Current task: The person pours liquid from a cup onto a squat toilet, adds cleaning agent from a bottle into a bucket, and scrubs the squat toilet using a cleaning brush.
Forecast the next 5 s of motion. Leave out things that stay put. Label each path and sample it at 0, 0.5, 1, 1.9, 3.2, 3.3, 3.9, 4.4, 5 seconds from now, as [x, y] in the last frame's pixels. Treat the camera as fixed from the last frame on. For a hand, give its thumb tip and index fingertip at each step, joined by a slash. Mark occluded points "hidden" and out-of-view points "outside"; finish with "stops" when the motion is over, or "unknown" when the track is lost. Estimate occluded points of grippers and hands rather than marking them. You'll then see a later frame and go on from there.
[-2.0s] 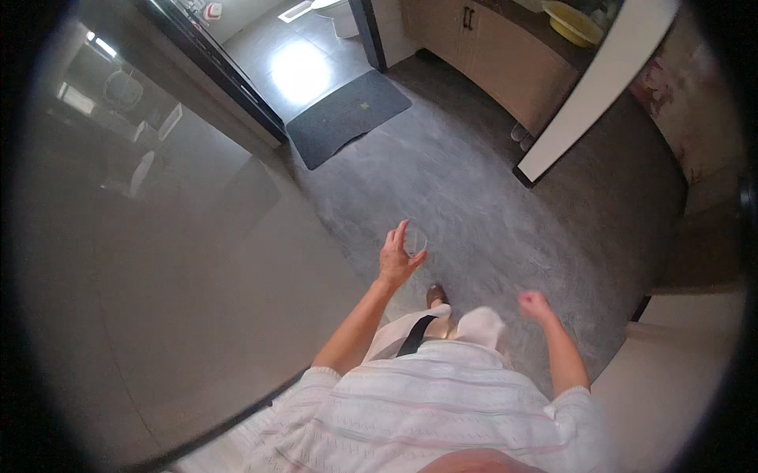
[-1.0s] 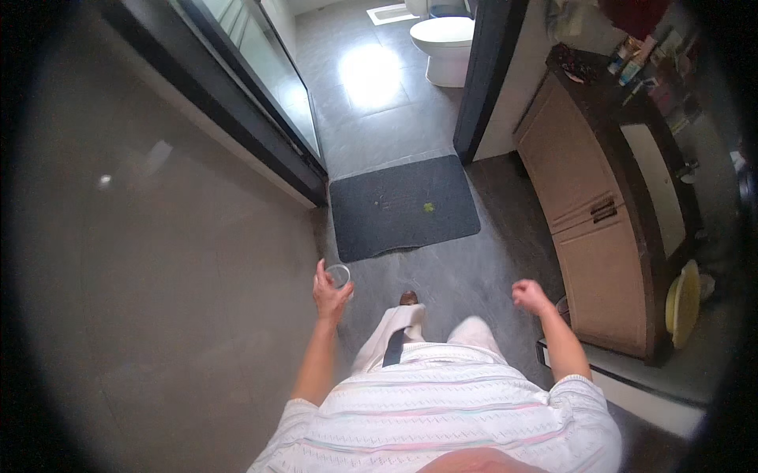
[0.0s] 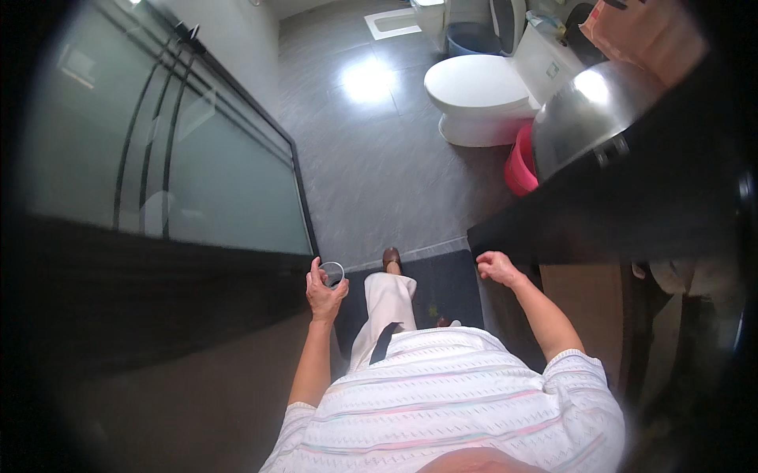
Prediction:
clear plastic cup: [332, 276] [363, 110] [360, 55] [460, 28] [471, 50] [474, 43] [466, 7] [442, 12] outside
left hand: [347, 283]/[320, 260] [373, 120]/[358, 94] [368, 64]/[355, 47] [457, 33]/[467, 23] [466, 53]/[479, 47] [471, 47]/[481, 38] [469, 14]/[468, 0] [444, 11]/[446, 2] outside
right hand: [481, 268]/[478, 264] [491, 233]/[490, 233] [467, 108]/[466, 111] [432, 82]/[430, 87] [406, 78]/[402, 84] [410, 79]/[406, 85] [441, 99]/[438, 105] [436, 20]/[449, 17] [398, 7]/[406, 4]

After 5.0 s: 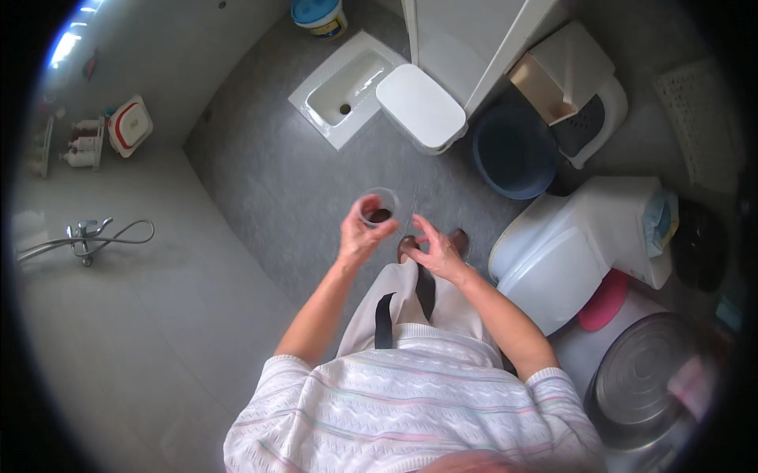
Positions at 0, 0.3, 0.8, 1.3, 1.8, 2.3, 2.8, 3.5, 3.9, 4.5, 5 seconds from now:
clear plastic cup: [379, 208] [314, 153] [286, 40] [284, 3] outside [268, 42] [262, 45] [214, 59] [211, 79] [269, 38] [289, 6]
left hand: [395, 225]/[377, 201] [327, 165]/[306, 151] [292, 51]/[277, 38] [283, 14]/outside [285, 3]/outside [277, 50]/[265, 44] [269, 52]/[253, 42] [223, 54]/[206, 62] [221, 80]/[206, 81] [267, 47]/[262, 32] [285, 16]/outside
right hand: [413, 251]/[416, 217] [488, 257]/[492, 238] [491, 251]/[499, 239] [473, 253]/[480, 247] [472, 254]/[478, 247] [469, 239]/[474, 234] [469, 232]/[475, 227] [469, 232]/[473, 228] [473, 228]/[475, 222] [445, 211]/[451, 209] [416, 193]/[424, 194]

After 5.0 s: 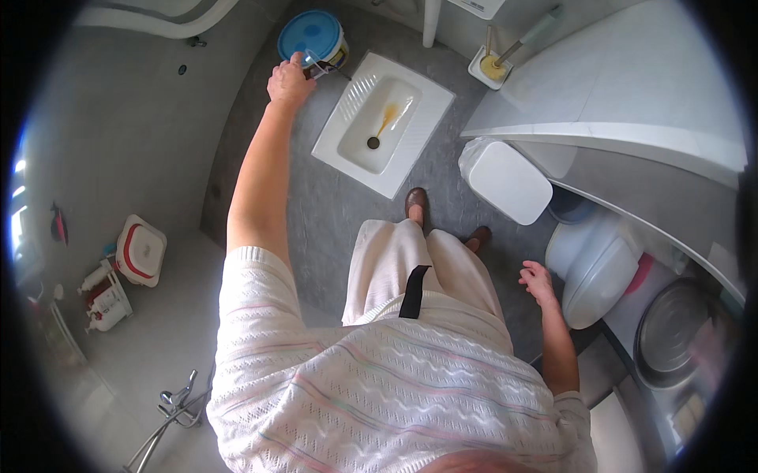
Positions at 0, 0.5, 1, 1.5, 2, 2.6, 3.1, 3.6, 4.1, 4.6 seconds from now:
clear plastic cup: [310, 66] [271, 80] [289, 104] [394, 101] [395, 115] [372, 212] [362, 234] [270, 197] [259, 195] [256, 197]
left hand: [312, 84]/[300, 56] [288, 82]/[265, 78] [306, 115]/[280, 102] [394, 110]/[387, 89] [399, 131]/[388, 103] [385, 227]/[358, 206] [372, 245]/[345, 227] [281, 207]/[258, 191] [268, 205]/[247, 190] [268, 208]/[243, 194]

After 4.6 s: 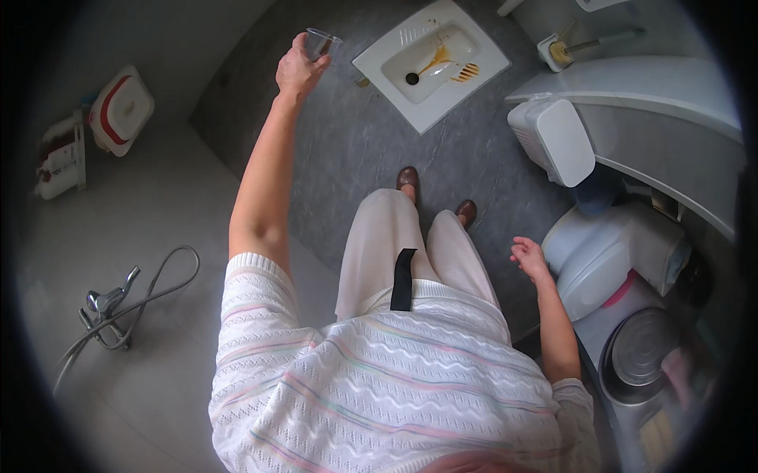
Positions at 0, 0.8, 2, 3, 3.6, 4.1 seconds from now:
clear plastic cup: [319, 45] [437, 133] [383, 111] outside outside [320, 14]
left hand: [328, 60]/[303, 37] [446, 148]/[424, 117] [391, 131]/[367, 99] [390, 1]/outside outside [333, 26]/[309, 10]
right hand: [514, 249]/[515, 241] [549, 293]/[550, 286] [526, 267]/[527, 258] [553, 232]/[553, 227] [521, 220]/[520, 214] [523, 213]/[523, 207]

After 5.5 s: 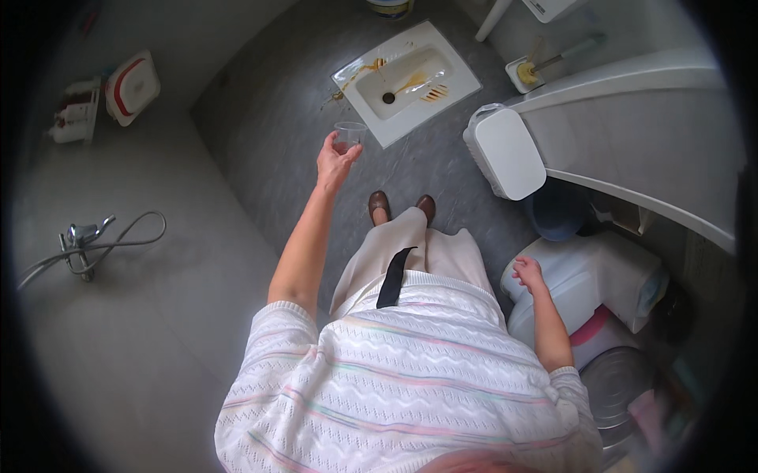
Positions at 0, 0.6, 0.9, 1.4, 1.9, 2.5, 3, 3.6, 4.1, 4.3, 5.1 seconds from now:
clear plastic cup: [348, 136] [348, 103] [352, 95] [351, 107] [363, 64] [373, 64] [372, 76] [371, 97] [436, 168] [475, 217] [556, 213]
left hand: [362, 149]/[338, 134] [358, 112]/[345, 108] [362, 89]/[356, 99] [359, 105]/[344, 100] [367, 68]/[348, 56] [376, 69]/[356, 54] [372, 72]/[364, 78] [374, 106]/[370, 82] [426, 190]/[436, 158] [461, 230]/[472, 201] [474, 295]/[472, 273]
right hand: [514, 268]/[517, 261] [500, 253]/[502, 245] [497, 262]/[499, 254] [498, 257]/[499, 249] [499, 259]/[499, 251] [501, 265]/[502, 257] [503, 270]/[504, 263] [495, 274]/[497, 267] [463, 237]/[468, 221] [476, 244]/[479, 231] [558, 225]/[560, 222]

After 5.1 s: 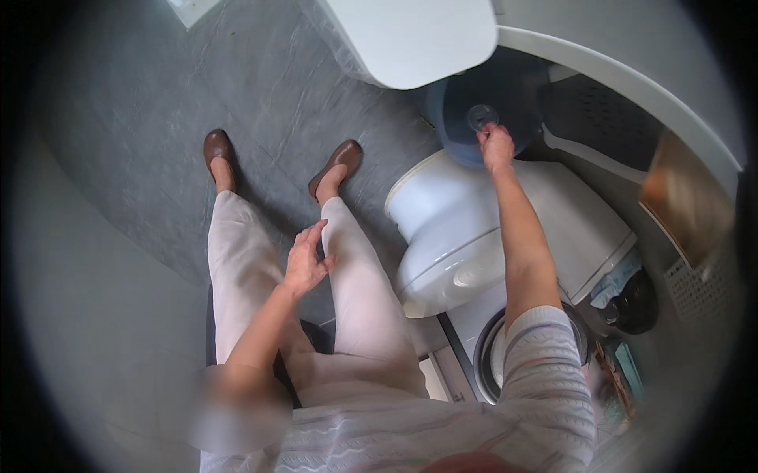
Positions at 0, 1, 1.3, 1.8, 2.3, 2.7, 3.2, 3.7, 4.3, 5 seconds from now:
clear plastic cup: [481, 118] [463, 144] [297, 182] hidden hidden hidden hidden [58, 93] hidden hidden
left hand: [332, 260]/[325, 222] [320, 242]/[314, 194] [297, 207]/[266, 126] unknown
right hand: [482, 137]/[486, 132] [465, 176]/[470, 169] [321, 234]/[323, 216] [307, 253]/[306, 231] [387, 236]/[383, 219] [410, 249]/[408, 236] [359, 264]/[358, 252] [357, 254]/[356, 239] [377, 253]/[374, 240] [362, 272]/[360, 259]

